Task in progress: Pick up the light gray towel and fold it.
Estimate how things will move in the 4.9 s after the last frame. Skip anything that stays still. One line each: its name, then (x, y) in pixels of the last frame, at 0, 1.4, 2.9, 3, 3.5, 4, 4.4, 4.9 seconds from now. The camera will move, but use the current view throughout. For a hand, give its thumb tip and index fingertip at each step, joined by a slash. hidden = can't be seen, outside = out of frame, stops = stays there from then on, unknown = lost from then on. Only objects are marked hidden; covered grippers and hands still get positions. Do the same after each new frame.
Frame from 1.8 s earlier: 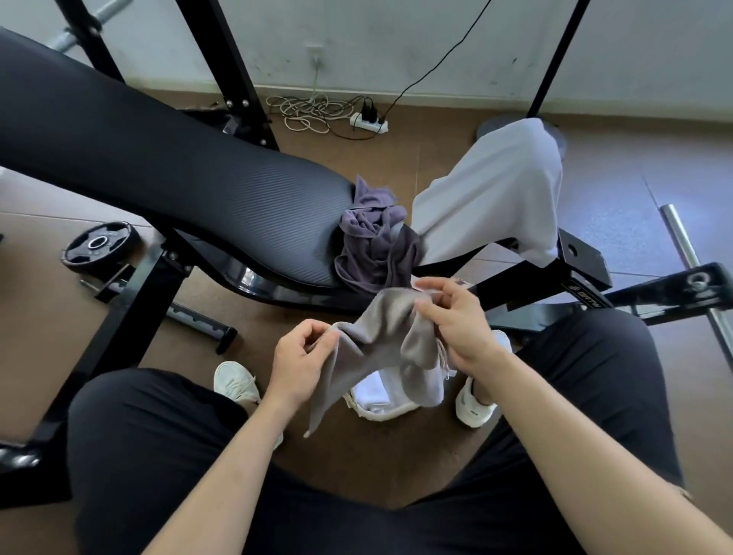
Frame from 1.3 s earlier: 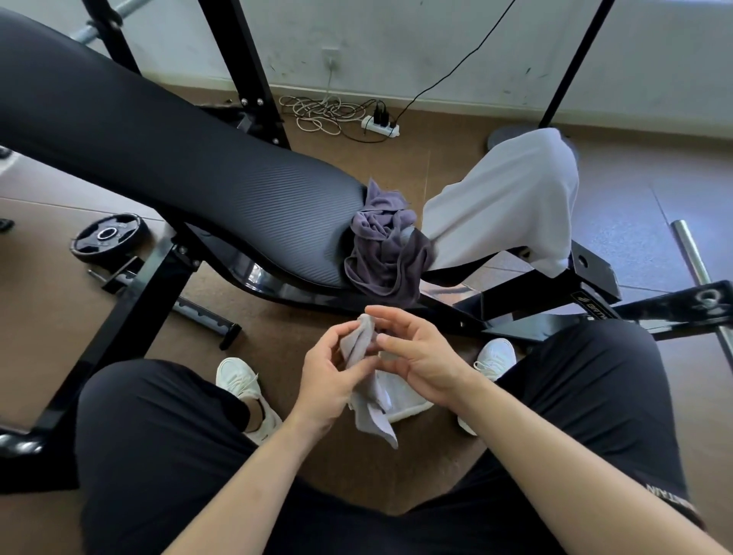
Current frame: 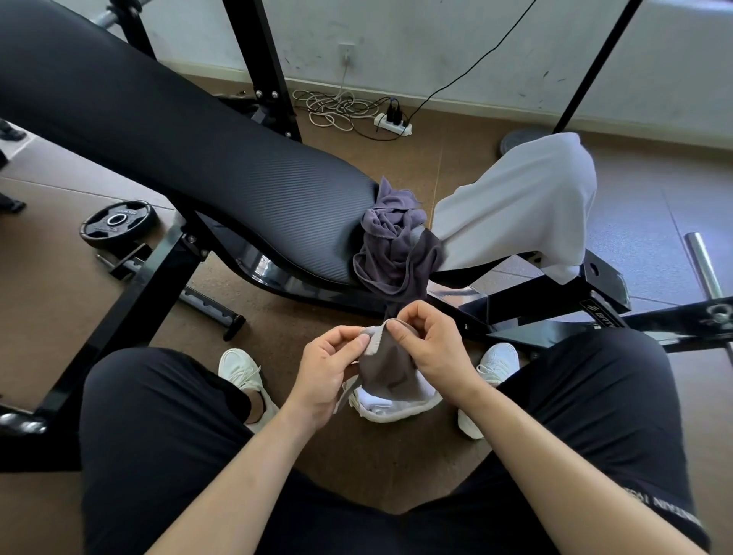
light gray towel: (386, 364) (364, 367) (366, 333) (362, 329) (376, 353) (370, 354) (371, 357) (381, 354)
left hand: (365, 340)/(374, 334) (311, 316)/(311, 312) (284, 312)/(288, 312) (285, 308)/(287, 309) (335, 321)/(334, 321) (370, 331)/(374, 327) (366, 341)/(377, 335) (350, 354)/(352, 345)
right hand: (388, 324)/(394, 329) (437, 360)/(449, 359) (450, 315)/(449, 314) (448, 311)/(450, 315) (405, 314)/(407, 324) (371, 343)/(374, 331) (378, 345)/(379, 338) (397, 333)/(394, 328)

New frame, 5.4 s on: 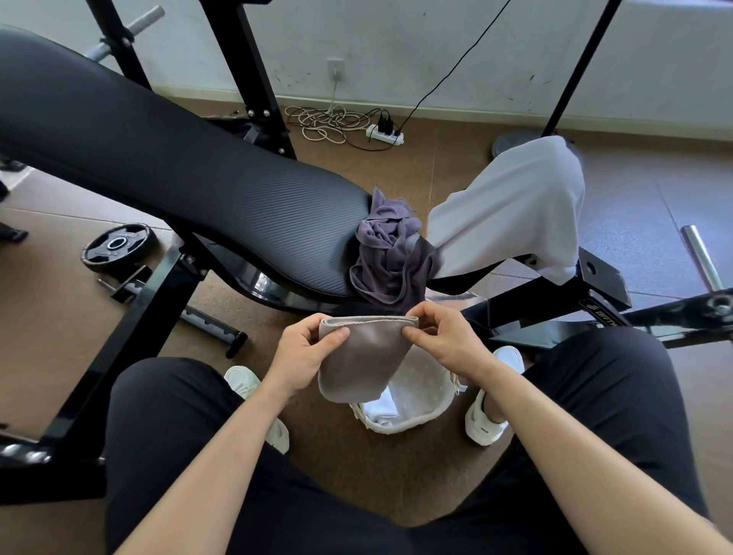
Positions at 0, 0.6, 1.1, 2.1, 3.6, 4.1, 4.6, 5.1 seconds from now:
light gray towel: (362, 355) (377, 383) (423, 341) (400, 340) (384, 361) (396, 352) (399, 344) (387, 358)
left hand: (344, 330)/(349, 325) (371, 365)/(373, 350) (381, 396)/(379, 378) (349, 325)/(346, 332) (375, 344)/(387, 331) (375, 362)/(385, 340) (337, 355)/(364, 331) (373, 368)/(368, 310)
right hand: (404, 332)/(404, 328) (383, 343)/(383, 341) (457, 282)/(462, 275) (444, 309)/(447, 299) (377, 328)/(402, 330) (409, 315)/(421, 316) (416, 311)/(427, 309) (398, 344)/(394, 335)

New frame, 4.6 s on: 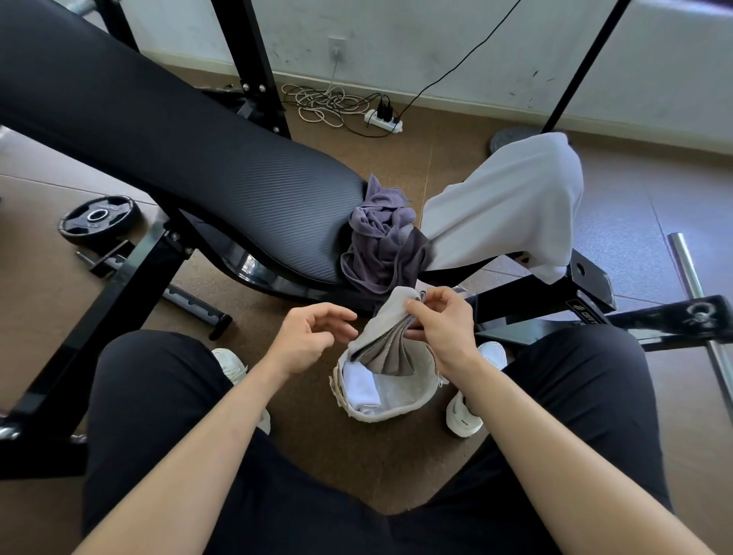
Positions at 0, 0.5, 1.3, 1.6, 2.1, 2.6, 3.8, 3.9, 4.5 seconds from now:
light gray towel: (387, 335) (375, 349) (340, 362) (355, 356) (354, 348) (373, 342) (373, 311) (373, 311) (374, 337)
left hand: (324, 343)/(352, 320) (360, 358)/(357, 299) (340, 316)/(328, 298) (350, 331)/(338, 306) (349, 326)/(340, 298) (357, 353)/(373, 309) (334, 310)/(341, 281) (331, 311)/(344, 288) (365, 360)/(368, 310)
right hand: (406, 302)/(418, 301) (387, 335)/(383, 326) (389, 351)/(352, 333) (398, 343)/(365, 322) (395, 343)/(370, 317) (378, 315)/(373, 314) (405, 301)/(397, 307) (405, 302)/(397, 305) (398, 300)/(386, 291)

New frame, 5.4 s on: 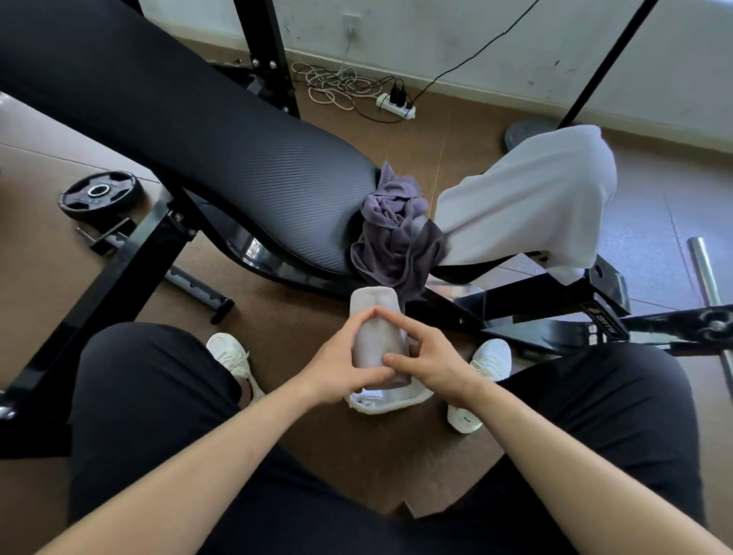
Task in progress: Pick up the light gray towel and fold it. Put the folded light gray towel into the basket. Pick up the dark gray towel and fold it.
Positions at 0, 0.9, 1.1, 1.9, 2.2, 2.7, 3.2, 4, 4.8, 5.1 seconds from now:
light gray towel: (378, 332) (400, 367) (398, 371) (381, 385) (380, 381) (386, 378) stops
dark gray towel: (397, 254) (397, 254) (397, 254) (397, 254) (397, 254) (397, 254) (398, 255) (384, 353) (416, 337) (429, 334)
dark gray towel: (395, 199) (395, 199) (395, 199) (395, 199) (395, 199) (395, 199) (395, 199) (404, 457) (416, 464) (416, 464)
left hand: (397, 372)/(381, 306) (343, 367)/(331, 360) (344, 369)/(341, 364) (334, 383)/(329, 369) (337, 374)/(333, 364) (342, 344)/(346, 352) (394, 325)/(393, 292) (378, 313)/(383, 317) (409, 369)/(399, 322) (396, 334)/(403, 334)
right hand: (383, 358)/(377, 309) (405, 375)/(402, 345) (400, 379)/(397, 346) (381, 410)/(379, 376) (381, 407)/(377, 372) (392, 325)/(397, 324) (421, 291)/(422, 291) (428, 338)/(436, 279) (424, 311)/(420, 306) (454, 290)/(453, 284)

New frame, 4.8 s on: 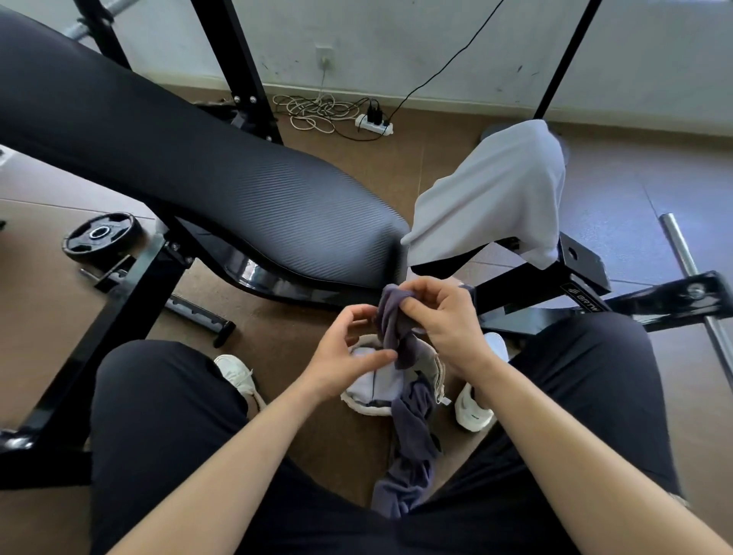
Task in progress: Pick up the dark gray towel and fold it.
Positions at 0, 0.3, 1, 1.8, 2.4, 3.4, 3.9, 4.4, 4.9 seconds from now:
dark gray towel: (396, 324) (409, 322) (351, 382) (391, 331) (376, 329) (411, 309) (389, 328) (363, 349) (379, 366)
left hand: (393, 355)/(381, 313) (379, 325)/(385, 324) (367, 317)/(368, 322) (344, 340)/(340, 350) (355, 319)/(359, 319) (333, 338)/(339, 335) (322, 301)/(330, 306) (345, 316)/(352, 310) (367, 329)/(372, 320)
right hand: (400, 299)/(394, 294) (425, 277)/(422, 271) (367, 334)/(366, 315) (485, 248)/(481, 250) (409, 305)/(409, 287) (490, 252)/(491, 257) (464, 270)/(464, 268) (396, 325)/(384, 304) (378, 323)/(382, 319)

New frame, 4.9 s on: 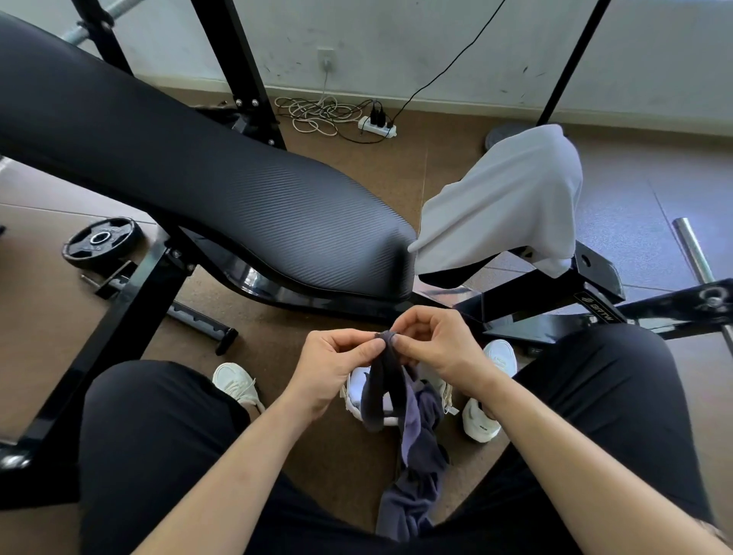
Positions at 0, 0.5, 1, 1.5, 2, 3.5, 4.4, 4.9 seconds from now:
dark gray towel: (388, 383) (376, 385) (382, 389) (367, 339) (354, 345) (378, 326) (378, 372) (395, 371)
left hand: (377, 346)/(382, 337) (385, 358)/(385, 340) (368, 343)/(377, 339) (313, 306)/(322, 301) (271, 299)/(276, 293) (303, 314)/(309, 315) (372, 342)/(373, 330) (359, 349)/(381, 330)
right hand: (388, 340)/(392, 336) (387, 349)/(397, 348) (389, 359)/(391, 354) (414, 346)/(427, 341) (448, 334)/(445, 336) (455, 300)/(457, 300) (382, 338)/(379, 331) (392, 335)/(392, 327)

